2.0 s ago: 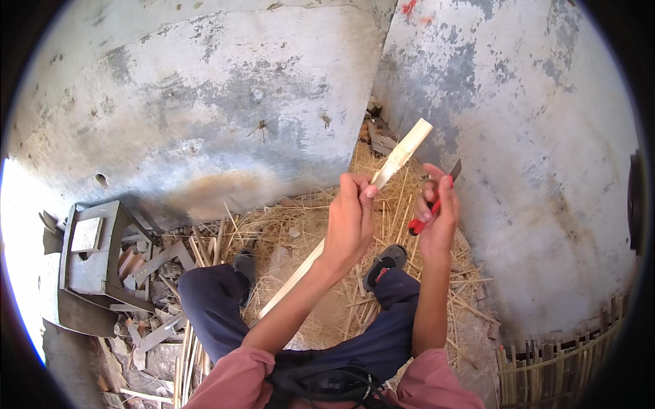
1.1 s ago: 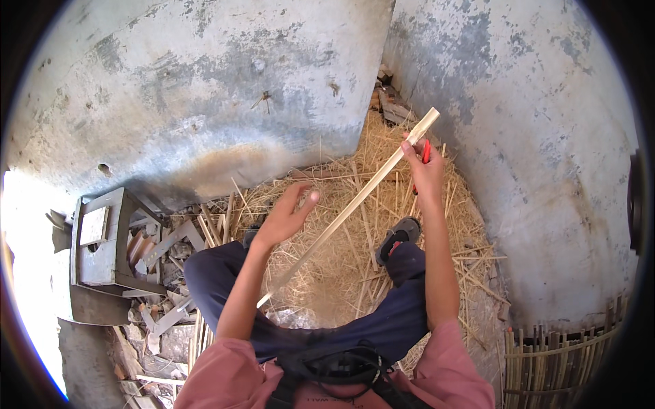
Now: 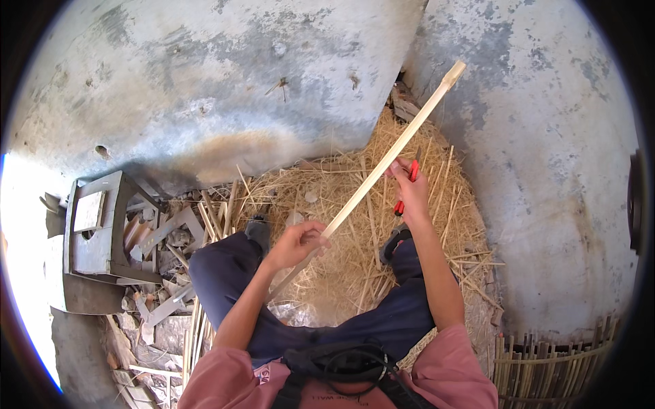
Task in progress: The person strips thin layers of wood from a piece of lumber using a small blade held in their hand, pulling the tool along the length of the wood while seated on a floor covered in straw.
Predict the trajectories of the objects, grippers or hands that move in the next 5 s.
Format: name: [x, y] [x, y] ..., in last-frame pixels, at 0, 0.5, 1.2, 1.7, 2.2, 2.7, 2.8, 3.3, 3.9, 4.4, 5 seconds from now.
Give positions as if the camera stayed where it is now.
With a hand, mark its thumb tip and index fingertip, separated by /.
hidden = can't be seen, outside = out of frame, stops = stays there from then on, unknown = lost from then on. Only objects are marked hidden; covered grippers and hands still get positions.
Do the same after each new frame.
long pale bamboo strip: [363, 189] [324, 155] [352, 188] [330, 160] [332, 153] [359, 168] [360, 176] [358, 166] [362, 162] [364, 157] [360, 152]
red utility knife: [411, 177] [447, 172] [387, 212] [437, 186] [432, 177] [378, 181] [391, 173] [385, 184] [326, 238] [325, 233] [327, 225]
left hand: [324, 239]/[327, 235] [303, 223]/[304, 226] [303, 228]/[298, 233] [301, 225]/[294, 232] [310, 228]/[304, 227] [331, 242]/[328, 220] [328, 242]/[323, 219] [321, 241]/[313, 231] [325, 246]/[317, 233] [326, 240]/[321, 234] [326, 231]/[317, 232]
right hand: [393, 165]/[390, 161] [430, 160]/[424, 155] [389, 216]/[378, 208] [421, 185]/[420, 172] [418, 168]/[427, 154] [354, 178]/[354, 173] [366, 167]/[365, 167] [380, 185]/[380, 184] [323, 243]/[327, 235] [324, 241]/[325, 230] [326, 231]/[329, 225]

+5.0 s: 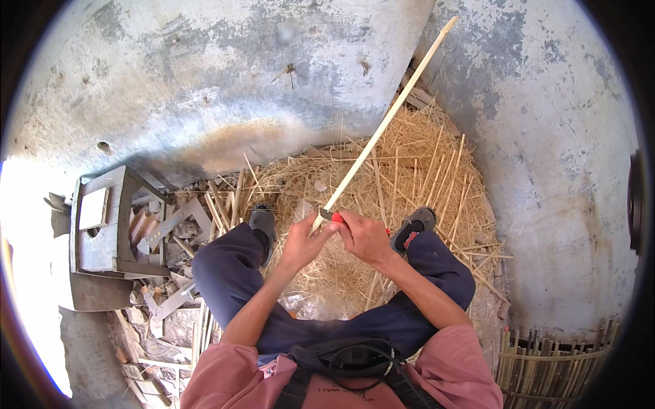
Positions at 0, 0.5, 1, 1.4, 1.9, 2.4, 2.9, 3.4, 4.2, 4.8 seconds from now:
long pale bamboo strip: [372, 142] [376, 139] [380, 147] [377, 159] [380, 170] [369, 162] [382, 171] [366, 178] [359, 174] [352, 175]
red utility knife: [338, 218] [346, 211] [387, 170] [413, 148] [461, 144] [467, 162] [438, 157] [414, 165] [393, 187] [392, 191]
left hand: [337, 224]/[328, 225] [338, 225]/[323, 220] [325, 224]/[316, 232] [319, 232]/[308, 242] [308, 248]/[299, 254] [305, 242]/[297, 249] [314, 244]/[307, 256] [306, 267]/[293, 267] [350, 201]/[352, 195] [360, 211]/[355, 186]
right hand: [337, 224]/[340, 218] [345, 214]/[350, 210] [382, 174]/[386, 170] [409, 147]/[410, 141] [467, 130]/[455, 131] [455, 157]/[463, 172] [431, 136]/[423, 137] [397, 150]/[395, 155] [368, 181]/[370, 184] [365, 190]/[364, 189]

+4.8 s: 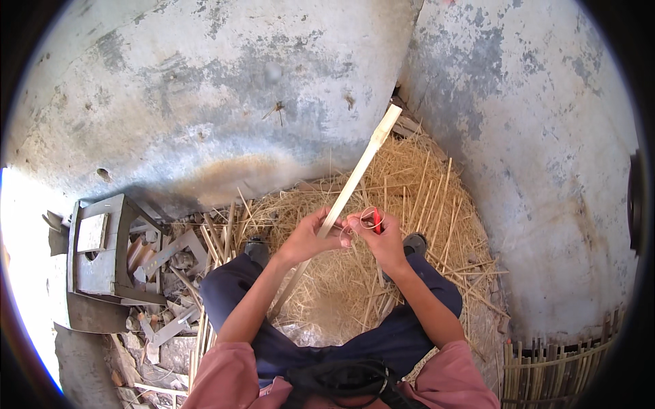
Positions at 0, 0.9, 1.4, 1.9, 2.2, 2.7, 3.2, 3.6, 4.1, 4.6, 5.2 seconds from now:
long pale bamboo strip: [339, 207] [342, 203] [330, 195] [337, 199] [345, 205] [348, 207] [352, 209] [337, 202] [338, 199] [347, 213] [371, 226]
red utility knife: [377, 220] [420, 182] [385, 228] [395, 192] [389, 185] [398, 175] [431, 165] [403, 177] [389, 199] [386, 199] [426, 196]
left hand: [347, 240]/[342, 217] [306, 205]/[318, 222] [299, 207]/[313, 214] [311, 210]/[324, 225] [321, 218]/[327, 239] [337, 222]/[346, 237] [344, 233]/[351, 246] [353, 264]/[352, 217] [338, 249]/[343, 202] [334, 241]/[337, 205] [302, 252]/[286, 226]
right hand: [351, 220]/[350, 219] [414, 183]/[416, 172] [384, 238]/[389, 226] [385, 194]/[390, 180] [381, 191]/[385, 176] [392, 178]/[398, 164] [423, 163]/[417, 154] [398, 179]/[390, 174] [371, 200]/[367, 192] [363, 198]/[363, 191] [408, 185]/[408, 180]

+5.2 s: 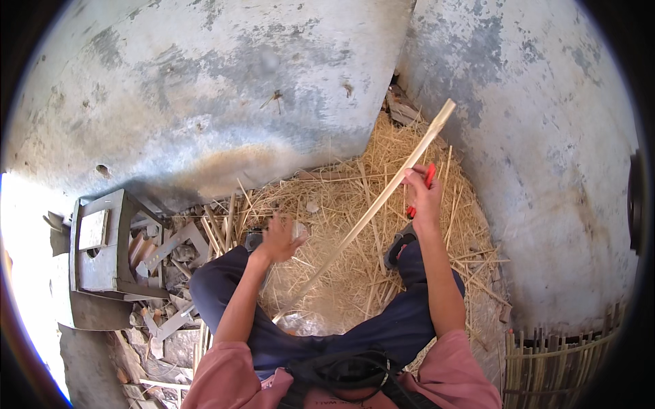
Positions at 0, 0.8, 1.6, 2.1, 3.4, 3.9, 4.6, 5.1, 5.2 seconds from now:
long pale bamboo strip: [372, 212] [352, 160] [366, 164] [347, 158] [361, 149] [368, 146] [366, 159] [371, 153] [373, 154]
red utility knife: [427, 181] [418, 180] [370, 204] [336, 223] [331, 221] [334, 217] [368, 183] stops
left hand: [303, 240]/[287, 215] [326, 236]/[324, 227] [336, 236]/[343, 236] [336, 231]/[335, 219] [327, 229]/[321, 224] [329, 226]/[323, 220] [323, 218]/[325, 222] [322, 220]/[318, 216] [323, 222]/[320, 217]
right hand: [408, 170]/[408, 166] [410, 180]/[408, 176] [355, 204]/[354, 200] [335, 229]/[338, 220] [330, 228]/[333, 211] [330, 225]/[337, 208] [361, 189]/[368, 181] [366, 190]/[372, 180] [367, 191]/[373, 182]

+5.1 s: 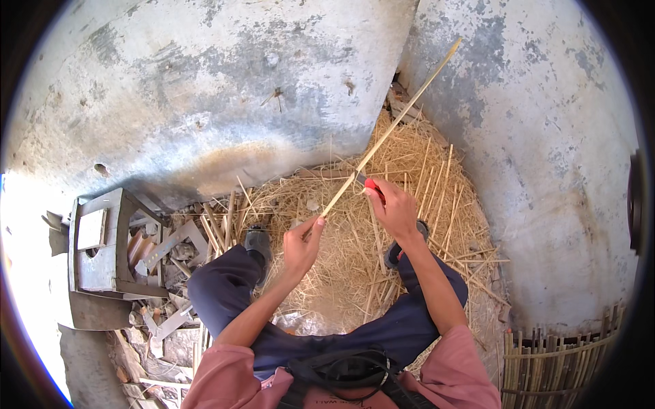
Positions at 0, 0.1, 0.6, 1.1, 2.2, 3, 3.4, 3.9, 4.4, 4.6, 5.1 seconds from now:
long pale bamboo strip: [372, 152] [374, 154] [387, 156] [382, 161] [365, 160] [378, 149] [380, 147] [372, 144] [369, 143] stops
red utility knife: [372, 185] [373, 186] [373, 194] [388, 183] [371, 192] [332, 229] [331, 232] [330, 227] [330, 223] [331, 219] [329, 225]
left hand: [322, 220]/[319, 216] [323, 222]/[320, 217] [327, 226]/[329, 222] [321, 241]/[324, 240] [323, 232]/[313, 225] [328, 238]/[324, 221] [331, 240]/[331, 226] [326, 233]/[328, 225] [325, 228]/[323, 227] [327, 225]/[326, 223] [328, 230]/[328, 230]
right hand: [367, 190]/[373, 180] [369, 192]/[374, 182] [368, 198]/[372, 191] [388, 184]/[392, 178] [370, 195]/[368, 193] [329, 237]/[333, 229] [327, 241]/[331, 229] [326, 234]/[328, 220] [327, 228]/[333, 221] [327, 224]/[333, 219] [326, 232]/[329, 222]

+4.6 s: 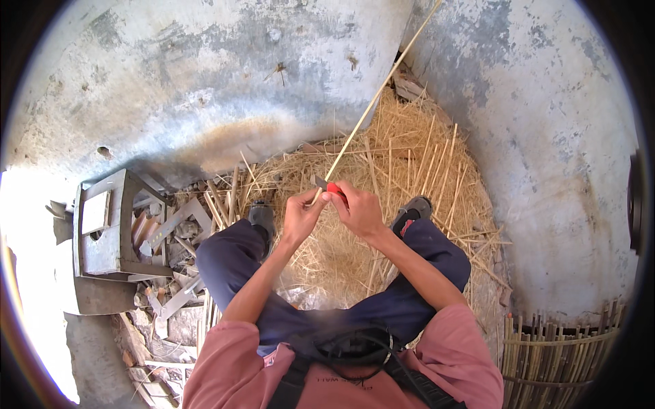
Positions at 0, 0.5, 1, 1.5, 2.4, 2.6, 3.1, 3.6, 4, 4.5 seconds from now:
long pale bamboo strip: [366, 112] [369, 114] [366, 111] [369, 115] [376, 116] [381, 115] [400, 133] [405, 146] [402, 149] [432, 129]
red utility knife: [334, 189] [332, 195] [331, 192] [337, 187] [371, 142] [383, 136] [446, 93] [479, 87] [478, 93] [525, 122]
left hand: [330, 196]/[329, 194] [330, 200]/[331, 201] [327, 197]/[322, 199] [332, 193]/[327, 189] [326, 193]/[330, 196] [327, 196]/[331, 198] [334, 212]/[335, 214] [334, 222]/[335, 223] [332, 220]/[334, 222] [365, 187]/[363, 194]
right hand: [329, 194]/[336, 190] [329, 202]/[331, 192] [327, 198]/[335, 192] [333, 191]/[341, 189] [368, 146]/[373, 142] [377, 139]/[382, 133] [441, 91]/[442, 88] [475, 83]/[477, 81] [474, 88]/[473, 93] [515, 119]/[519, 121]

